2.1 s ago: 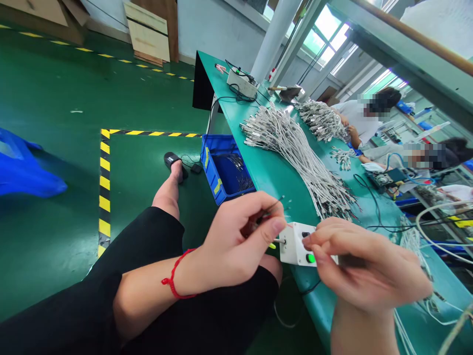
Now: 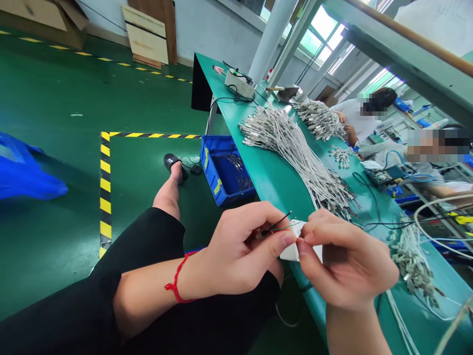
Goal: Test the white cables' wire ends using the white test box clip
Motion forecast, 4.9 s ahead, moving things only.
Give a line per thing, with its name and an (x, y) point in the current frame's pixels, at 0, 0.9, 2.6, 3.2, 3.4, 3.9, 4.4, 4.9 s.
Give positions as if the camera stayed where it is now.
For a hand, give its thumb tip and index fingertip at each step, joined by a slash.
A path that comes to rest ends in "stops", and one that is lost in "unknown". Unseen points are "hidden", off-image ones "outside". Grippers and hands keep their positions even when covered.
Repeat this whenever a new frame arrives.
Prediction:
white cable with stripped coloured wire ends: (275, 226) (279, 227) (206, 247) (203, 228) stops
yellow-green spring clip: (270, 241) (270, 241) (270, 241) (261, 239) (260, 235) (259, 231) stops
left hand: (300, 242)/(286, 245) (285, 230)/(282, 236) (233, 241)/(229, 245) (247, 228)/(248, 224) (245, 229)/(247, 224) (246, 233)/(247, 229) stops
right hand: (298, 242)/(305, 246) (297, 246)/(308, 246) (290, 248)/(293, 248) (272, 242)/(266, 229) (270, 238)/(261, 231) (272, 231)/(261, 235) stops

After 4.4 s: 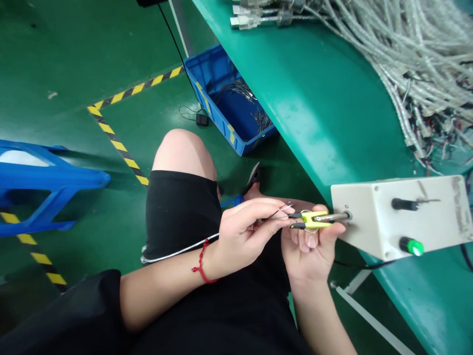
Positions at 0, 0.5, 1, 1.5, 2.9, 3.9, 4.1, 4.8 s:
white cable with stripped coloured wire ends: (214, 237) (215, 235) (214, 233) (212, 237) (200, 256) (207, 275) (202, 272) (205, 246)
yellow-green spring clip: (312, 220) (313, 220) (316, 223) (316, 223) (316, 223) (316, 223) (323, 216) (311, 221)
left hand: (290, 224)/(290, 222) (291, 225)/(292, 223) (286, 226)/(287, 224) (286, 223)/(286, 227) (282, 243)/(281, 248) (297, 262)/(301, 271) (292, 244)/(290, 250) (283, 223)/(282, 225)
right hand: (338, 220)/(315, 213) (344, 224)/(313, 211) (353, 272)/(376, 256) (355, 246)/(421, 249) (322, 263)/(323, 252) (320, 256)/(313, 253) (349, 226)/(309, 215) (339, 220)/(317, 203)

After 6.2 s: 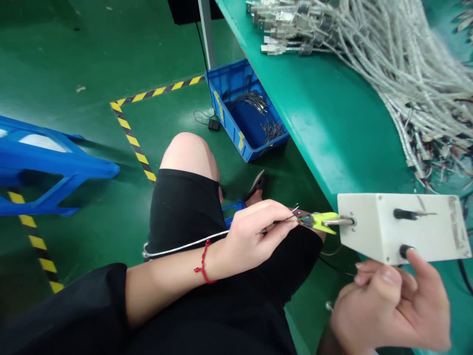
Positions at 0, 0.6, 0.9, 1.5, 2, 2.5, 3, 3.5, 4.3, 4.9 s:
white cable with stripped coloured wire ends: (220, 234) (221, 235) (218, 235) (220, 257) (224, 256) (224, 260) (224, 255) (223, 245) (220, 247) (217, 247)
left hand: (297, 226)/(299, 226) (296, 227)/(299, 227) (288, 224)/(290, 228) (314, 265)/(307, 264) (316, 265)/(305, 263) (315, 267)/(311, 268) (312, 258)/(306, 260) (307, 254)/(308, 253) (306, 253)/(302, 251) (299, 244)/(297, 244)
right hand: (384, 264)/(410, 255) (382, 263)/(407, 255) (381, 263)/(415, 257) (307, 262)/(309, 246) (310, 260)/(315, 256) (312, 261)/(319, 263) (312, 251)/(321, 252) (310, 253)/(304, 260) (305, 246)/(307, 246) (302, 245)/(308, 237)

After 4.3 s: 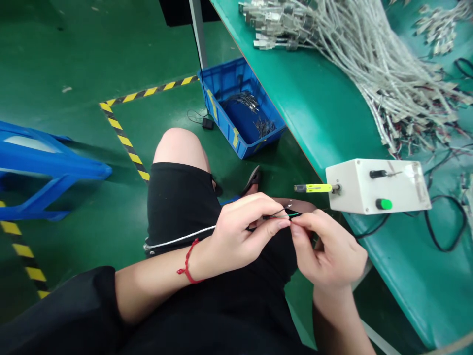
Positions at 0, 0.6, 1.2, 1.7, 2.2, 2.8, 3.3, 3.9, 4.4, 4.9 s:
left hand: (292, 226)/(288, 224) (286, 219)/(283, 218) (289, 212)/(284, 215) (290, 223)/(287, 220) (292, 224)/(288, 223) (295, 231)/(296, 225) (291, 226)/(287, 226) (301, 238)/(288, 230) (301, 233)/(288, 233) (293, 228)/(286, 227)
right hand: (294, 225)/(294, 222) (290, 223)/(294, 213) (310, 219)/(300, 233) (295, 222)/(301, 218) (302, 224)/(303, 224) (291, 228)/(299, 231) (293, 228)/(301, 222) (295, 229)/(301, 227) (289, 229)/(300, 229) (289, 232)/(299, 225)

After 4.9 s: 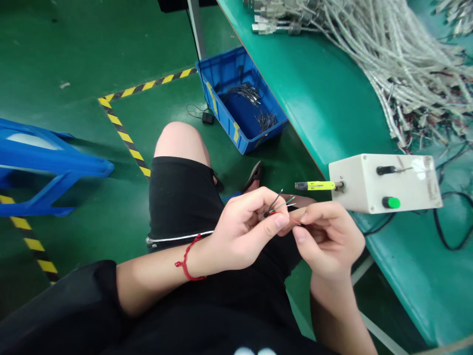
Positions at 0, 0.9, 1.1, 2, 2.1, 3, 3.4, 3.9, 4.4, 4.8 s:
white cable with stripped coloured wire ends: (211, 233) (210, 233) (210, 233) (214, 220) (214, 220) (212, 221) (212, 216) (212, 217) (212, 215) (209, 218)
left hand: (296, 227)/(289, 225) (295, 230)/(287, 228) (293, 229)/(287, 228) (282, 229)/(294, 237) (283, 229)/(295, 236) (285, 223)/(289, 224) (287, 220)/(286, 218) (286, 219)/(287, 217) (285, 217)/(287, 215) (289, 214)/(284, 216)
right hand: (291, 230)/(302, 223) (288, 227)/(299, 226) (289, 227)/(299, 227) (298, 235)/(307, 231) (298, 235)/(308, 232) (294, 231)/(303, 229) (287, 225)/(298, 219) (288, 221)/(296, 221) (289, 219)/(296, 219) (297, 219)/(305, 222)

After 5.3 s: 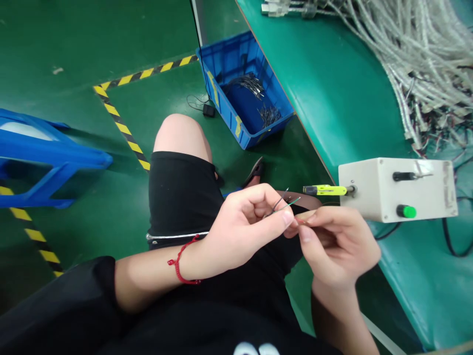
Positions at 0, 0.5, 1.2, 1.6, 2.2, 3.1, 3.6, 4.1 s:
white cable with stripped coloured wire ends: (207, 233) (208, 230) (210, 221) (209, 211) (212, 203) (213, 205) (213, 204) (209, 202)
yellow-green spring clip: (326, 190) (326, 190) (323, 196) (317, 201) (310, 203) stops
left hand: (308, 227)/(294, 224) (307, 229)/(292, 222) (292, 208)/(292, 204) (281, 209)/(287, 203) stops
right hand: (296, 227)/(309, 221) (291, 224)/(300, 223) (323, 202)/(304, 206) (336, 210)/(311, 190) (323, 216)/(311, 193) (396, 255)/(423, 241) (405, 251)/(417, 236) unknown

